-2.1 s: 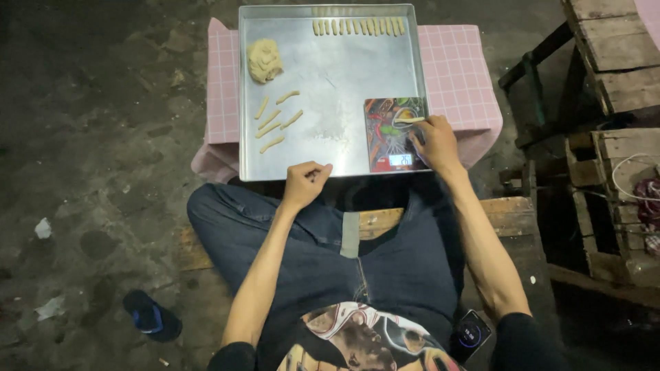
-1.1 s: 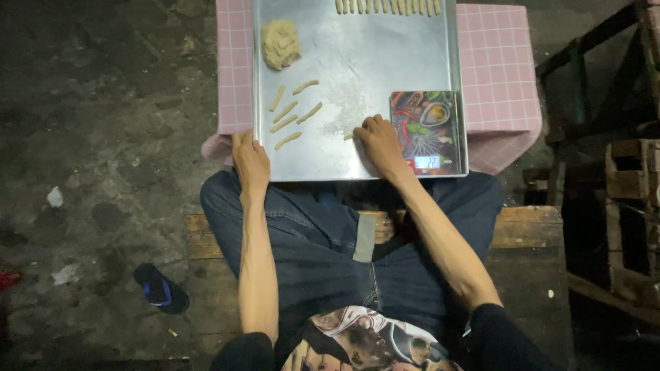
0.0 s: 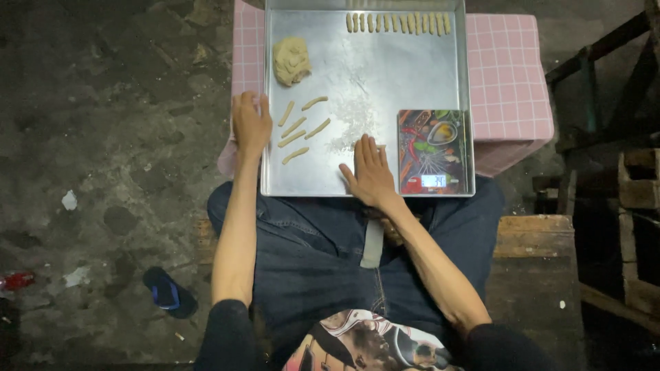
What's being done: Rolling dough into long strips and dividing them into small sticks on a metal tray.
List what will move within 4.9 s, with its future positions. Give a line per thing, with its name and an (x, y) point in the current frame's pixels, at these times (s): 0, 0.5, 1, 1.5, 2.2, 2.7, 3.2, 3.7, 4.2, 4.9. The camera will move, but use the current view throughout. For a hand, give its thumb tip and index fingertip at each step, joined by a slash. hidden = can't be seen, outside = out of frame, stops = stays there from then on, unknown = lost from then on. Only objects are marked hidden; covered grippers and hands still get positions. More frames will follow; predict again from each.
left hand: (262, 94)/(258, 97) (264, 94)/(263, 99) (265, 95)/(265, 100) (263, 96)/(265, 102) (264, 96)/(264, 102) (266, 96)/(267, 103) (265, 93)/(265, 99) (352, 170)/(351, 157) (335, 124)/(334, 102) (251, 98)/(251, 96)
right hand: (338, 163)/(358, 144) (335, 86)/(358, 65) (336, 162)/(354, 143) (331, 98)/(353, 76) (340, 118)/(360, 100) (339, 164)/(352, 135) (372, 154)/(371, 157) (370, 166)/(368, 145) (357, 157)/(357, 146) (320, 74)/(340, 48)

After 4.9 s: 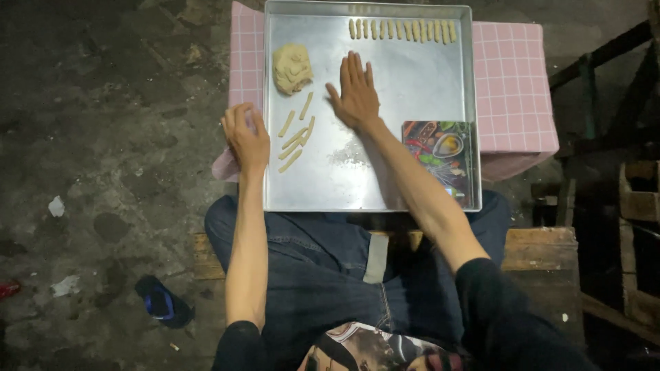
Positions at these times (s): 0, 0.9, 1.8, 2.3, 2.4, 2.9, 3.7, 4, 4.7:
pale dough strip: hidden (369, 132) (360, 165) (354, 113) (356, 124) (368, 167) (362, 163) (361, 134) (368, 140)
left hand: (253, 110)/(253, 107) (269, 117)/(267, 116) (270, 118)/(263, 115) (271, 116)/(264, 114) (272, 117)/(266, 116) (303, 123)/(298, 116) (358, 195)/(363, 168) (367, 152)/(356, 127) (366, 165)/(363, 136)
right hand: (325, 83)/(345, 55) (325, 132)/(343, 108) (342, 183)/(368, 161) (347, 81)/(367, 52) (346, 107)/(367, 79) (374, 181)/(391, 153) (363, 190)/(369, 171) (350, 153)/(366, 133) (354, 180)/(370, 152)

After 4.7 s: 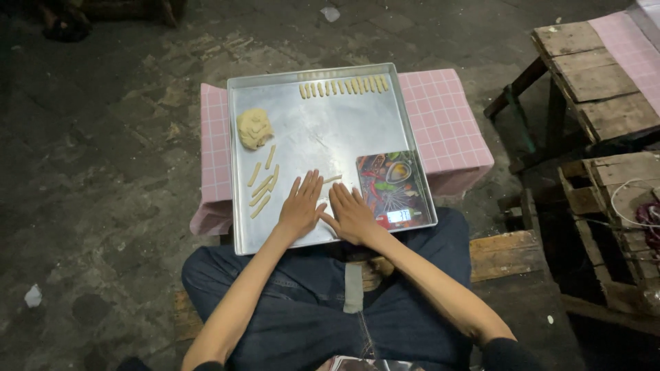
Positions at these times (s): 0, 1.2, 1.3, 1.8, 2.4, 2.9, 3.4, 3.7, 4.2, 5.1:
pale dough strip: (326, 180) (318, 187) (316, 183) (312, 183) (328, 189) (330, 187) (329, 184) (328, 180) (315, 168) (327, 188)
left hand: (328, 203)/(322, 178) (360, 194)/(341, 176) (358, 187)/(340, 169) (355, 193)/(337, 171) (325, 190)/(326, 186) (330, 186)/(327, 186) (328, 183)/(324, 184) (324, 177)/(320, 176) (317, 182)/(307, 161) (329, 196)/(330, 189)
right hand: (317, 216)/(330, 191) (468, 183)/(467, 187) (468, 184)/(466, 187) (420, 176)/(422, 169) (335, 192)/(336, 191) (334, 188)/(337, 191) (334, 183)/(339, 188) (338, 181)/(336, 179) (307, 175)/(319, 158) (350, 203)/(346, 192)

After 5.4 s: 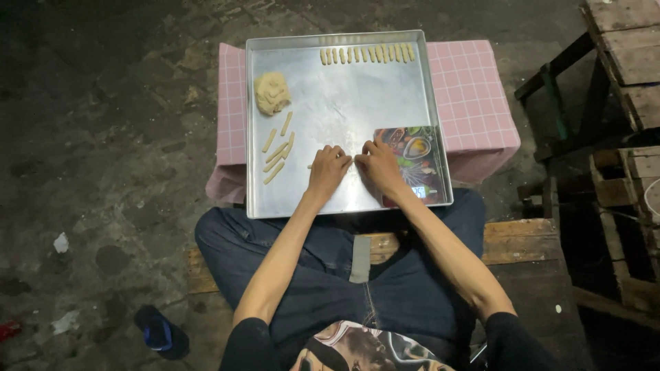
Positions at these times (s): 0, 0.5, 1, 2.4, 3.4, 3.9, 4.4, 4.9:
pale dough strip: (344, 160) (347, 162) (336, 155) (346, 164) (320, 170) (327, 166) (333, 168) (340, 166)
left hand: (352, 162)/(350, 161) (354, 161)/(351, 160) (336, 176)/(330, 155) (352, 166)/(348, 159) (311, 172)/(310, 172) (311, 174)/(308, 170) (316, 168)/(317, 165) (321, 166)/(318, 161)
right hand: (358, 162)/(358, 164) (358, 161)/(359, 164) (329, 171)/(342, 151) (353, 162)/(351, 160) (333, 168)/(331, 166) (343, 166)/(343, 148) (352, 168)/(349, 166) (361, 170)/(359, 163)

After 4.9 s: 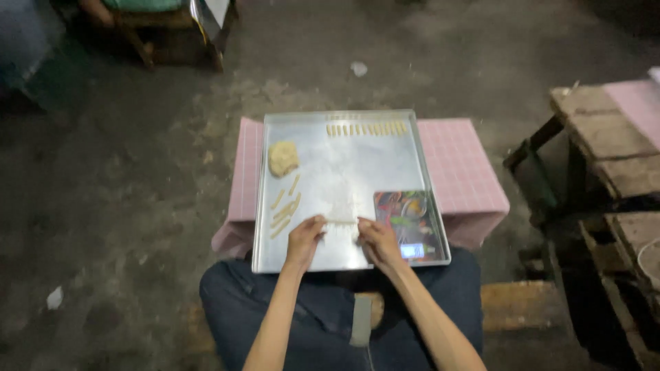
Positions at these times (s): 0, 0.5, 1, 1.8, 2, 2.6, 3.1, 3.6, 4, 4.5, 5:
pale dough strip: (341, 222) (343, 239) (346, 233) (347, 233) (348, 231) (346, 228) (343, 228) (342, 227) (343, 227) (346, 228) (348, 228)
left hand: (324, 222)/(321, 217) (339, 223)/(333, 212) (349, 226)/(348, 222) (348, 238)/(348, 228) (347, 234)/(349, 226) stops

